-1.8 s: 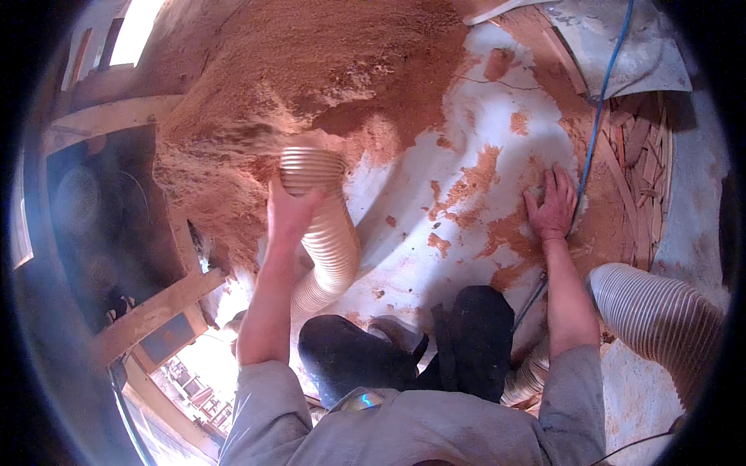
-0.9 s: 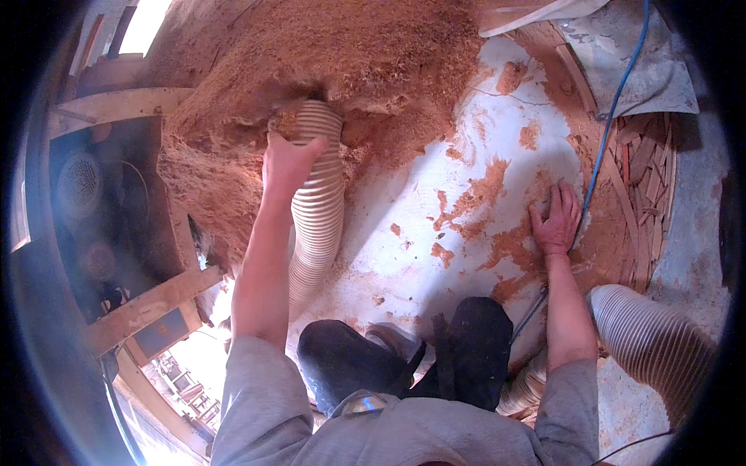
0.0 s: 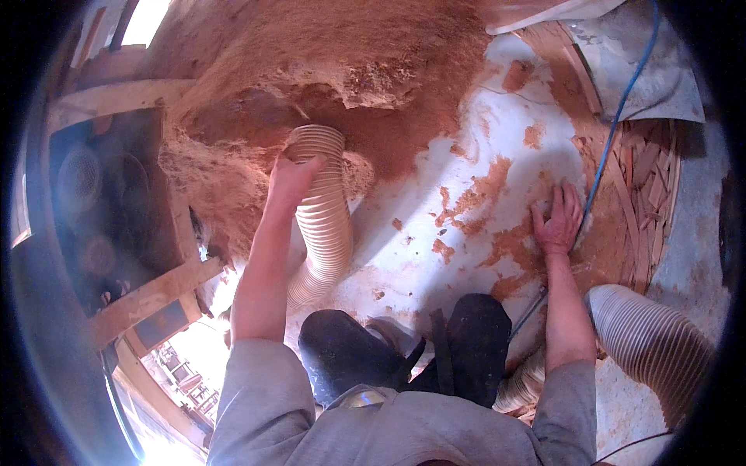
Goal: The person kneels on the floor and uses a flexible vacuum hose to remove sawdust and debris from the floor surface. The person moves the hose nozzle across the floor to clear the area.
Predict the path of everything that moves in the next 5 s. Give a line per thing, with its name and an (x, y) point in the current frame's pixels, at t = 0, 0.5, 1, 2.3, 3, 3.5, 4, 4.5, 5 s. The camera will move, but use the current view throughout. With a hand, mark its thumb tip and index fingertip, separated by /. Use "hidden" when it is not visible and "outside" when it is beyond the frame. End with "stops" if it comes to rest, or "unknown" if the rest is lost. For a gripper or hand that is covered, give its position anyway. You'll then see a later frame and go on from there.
ribbed flexible vacuum hose with open end: (325, 221) (357, 233) (354, 190) (340, 213) (339, 241) (322, 199) (362, 231) (400, 203) (400, 203)
thin wood splinter: (301, 112) (301, 112) (301, 112) (301, 112) (301, 112) (301, 112) (301, 112) (292, 122) (384, 105)
left hand: (324, 164)/(305, 155) (366, 187)/(331, 159) (367, 122)/(324, 103) (361, 164)/(339, 128) (370, 207)/(345, 168) (387, 182)/(375, 136) (400, 183)/(373, 147) (304, 112)/(312, 112) (388, 109)/(396, 111)

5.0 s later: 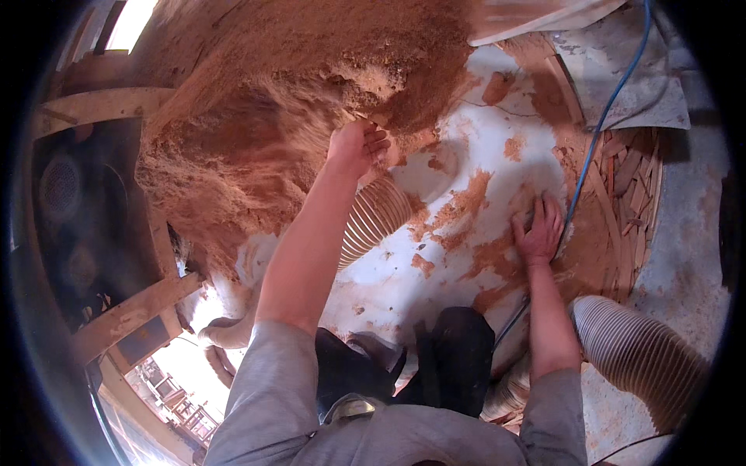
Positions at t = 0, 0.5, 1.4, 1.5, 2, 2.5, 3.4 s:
ribbed flexible vacuum hose with open end: (361, 226) (361, 226) (361, 226) (323, 255) (308, 266) (299, 271) (343, 260)
thin wood splinter: (362, 119) (376, 136) hidden hidden hidden hidden hidden
left hand: (367, 122)/(375, 124) (377, 134)/(384, 135) (442, 234)/(425, 170) (403, 241)/(381, 179) (331, 231)/(295, 186) (298, 216)/(262, 196) (368, 214)/(344, 177)

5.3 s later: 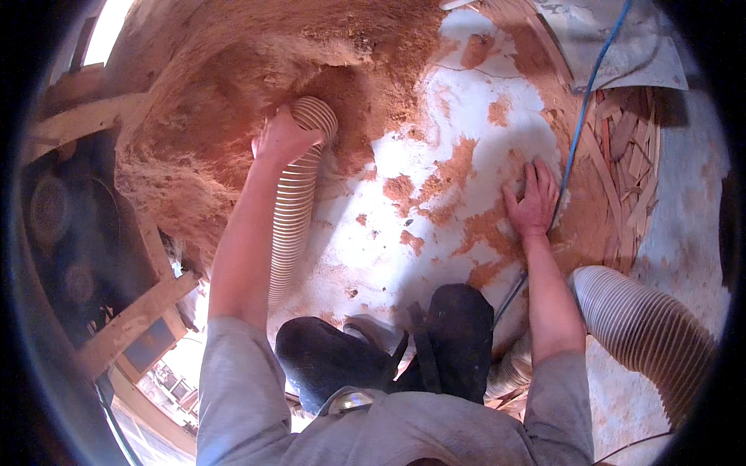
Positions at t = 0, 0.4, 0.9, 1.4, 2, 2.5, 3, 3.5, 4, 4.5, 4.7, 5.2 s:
ribbed flexible vacuum hose with open end: (294, 204) (275, 229) (319, 190) (282, 191) (351, 172) (344, 195) (319, 150) (332, 156) (320, 168) stops
pale flat wood strip: hidden hidden hidden hidden hidden hidden hidden hidden hidden (446, 83) (467, 109) (651, 177)
left hand: (316, 138)/(285, 111) (326, 181)/(330, 125) (351, 125)/(323, 97) (358, 186)/(380, 147) (392, 120)/(366, 85) (378, 152)/(344, 95) (346, 79)/(304, 45) (368, 101)/(345, 57) (377, 35)/(380, 39) (462, 101)/(467, 103) (501, 137)/(507, 140) (399, 141)/(355, 76)

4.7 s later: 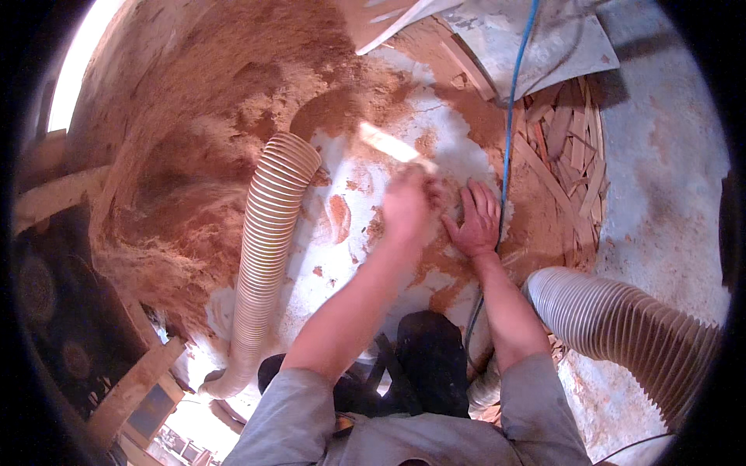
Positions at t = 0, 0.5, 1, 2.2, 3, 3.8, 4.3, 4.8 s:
ribbed flexible vacuum hose with open end: (267, 233) (267, 233) (261, 242) (253, 210) (252, 198) (241, 221) (260, 276) (257, 228)
pale flat wood strip: (395, 147) (593, 163) stops
left hand: (428, 170)/(435, 172) (334, 195)/(281, 143) (265, 179)/(221, 159) (275, 133)/(246, 94) (335, 100)/(323, 101) (310, 162)/(244, 127) (273, 223)/(242, 178) (268, 164)/(240, 140)

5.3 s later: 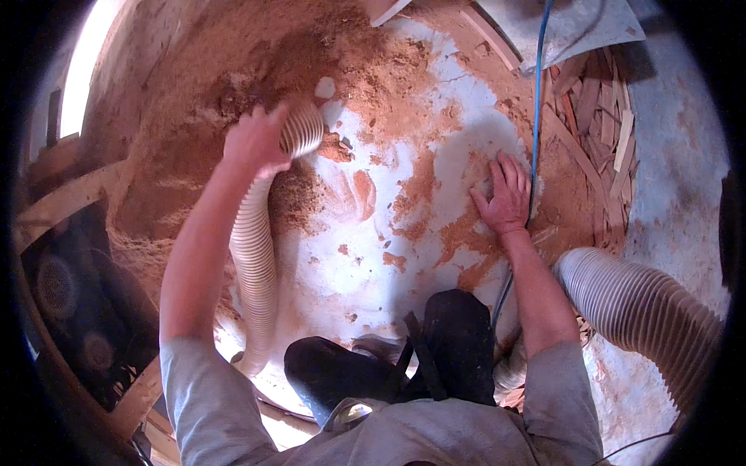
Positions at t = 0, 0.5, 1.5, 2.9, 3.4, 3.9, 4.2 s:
ribbed flexible vacuum hose with open end: (252, 227) (276, 197) (275, 181) (277, 252) (308, 301) (281, 267) (274, 265)
left hand: (283, 161)/(284, 110) (297, 116)/(273, 75) (351, 147)/(350, 92) (366, 196)/(339, 133) (279, 260)/(249, 251) (267, 207)/(235, 181) (283, 204)/(270, 152)

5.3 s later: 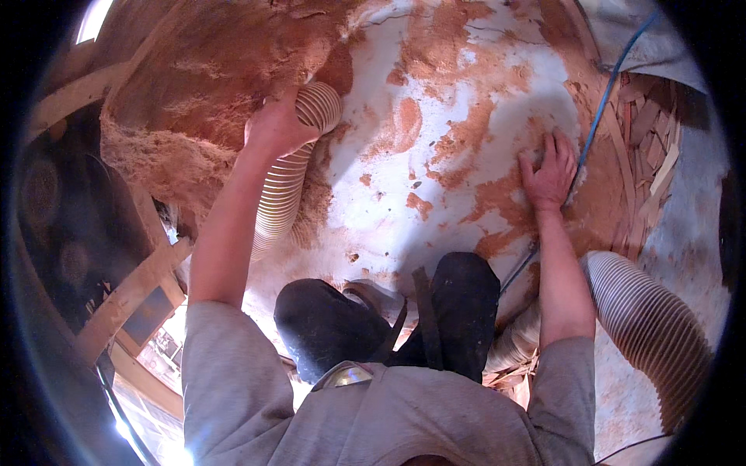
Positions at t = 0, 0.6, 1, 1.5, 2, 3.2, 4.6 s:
ribbed flexible vacuum hose with open end: (282, 186) (278, 183) (239, 196) (245, 262) (285, 267) (286, 246) (267, 218)
left hand: (310, 135)/(294, 86) (314, 121)/(309, 71) (302, 190)/(304, 139) (311, 261)/(294, 220) (286, 224)/(268, 194) (267, 195)/(228, 184) (255, 161)/(218, 152)
right hand: (522, 156)/(547, 134) (522, 155)/(547, 134) (525, 153)/(550, 132) (526, 151)/(551, 130) (534, 147)/(557, 127) (496, 125)/(527, 104) (497, 125)/(524, 106)

